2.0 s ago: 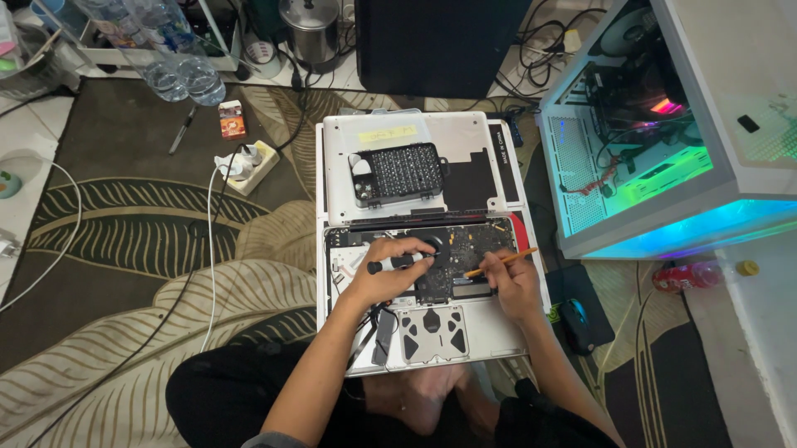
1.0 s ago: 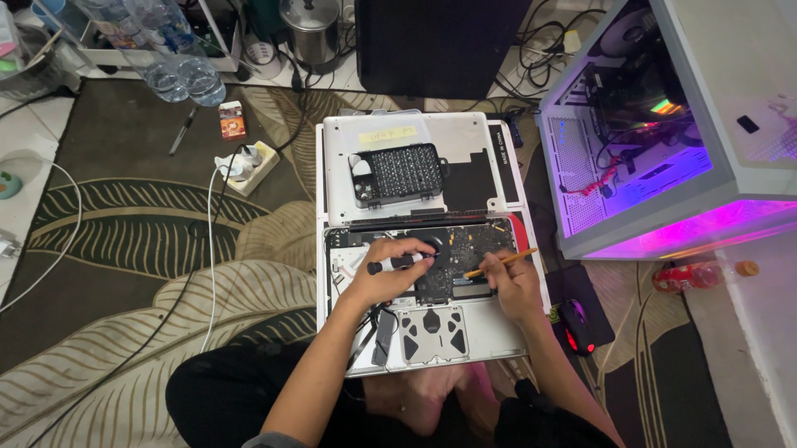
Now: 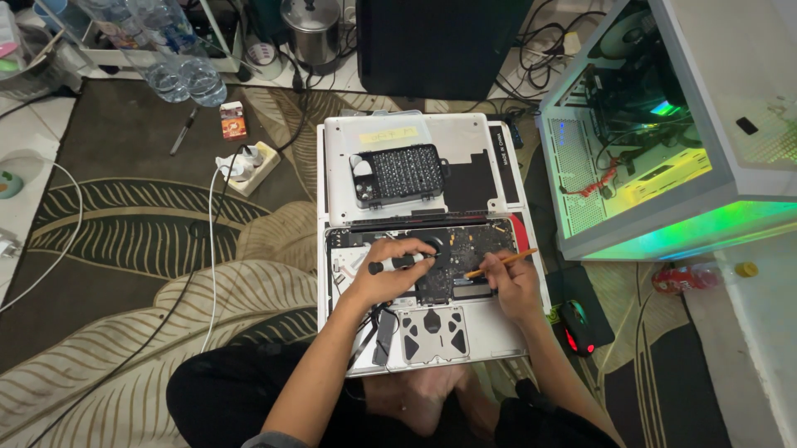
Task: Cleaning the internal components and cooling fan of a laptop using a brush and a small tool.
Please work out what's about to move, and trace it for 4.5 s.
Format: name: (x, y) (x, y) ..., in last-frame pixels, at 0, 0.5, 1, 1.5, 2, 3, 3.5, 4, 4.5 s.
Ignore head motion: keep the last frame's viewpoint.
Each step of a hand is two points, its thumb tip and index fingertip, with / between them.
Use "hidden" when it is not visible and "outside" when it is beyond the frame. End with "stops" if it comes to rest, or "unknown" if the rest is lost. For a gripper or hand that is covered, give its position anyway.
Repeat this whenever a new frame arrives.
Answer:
small orange-handled brush: (501, 263) (488, 264) (480, 271) stops
right hand: (489, 255)/(481, 272) (474, 258)/(464, 271) (467, 266)/(461, 285) (467, 266)/(462, 287) (463, 269)/(458, 285) (469, 267)/(464, 288) (468, 264)/(465, 290) (469, 264)/(465, 286) (468, 266)/(469, 293)

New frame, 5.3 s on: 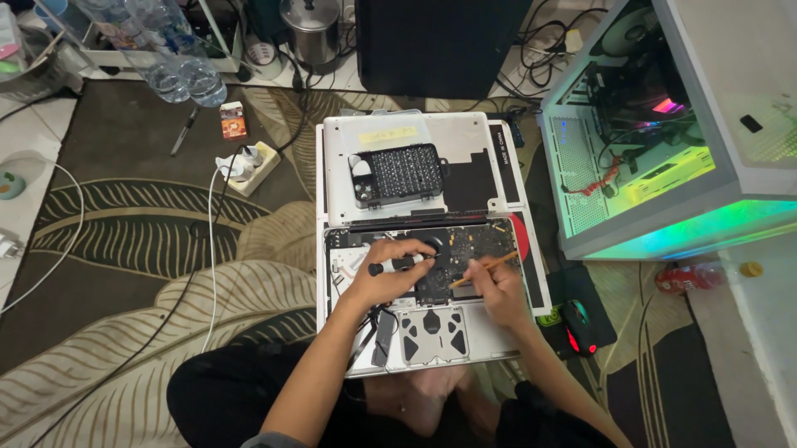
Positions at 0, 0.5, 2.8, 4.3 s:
right hand: (473, 264)/(467, 284) (472, 265)/(466, 283) (759, 262)/(748, 260) outside/(754, 304)

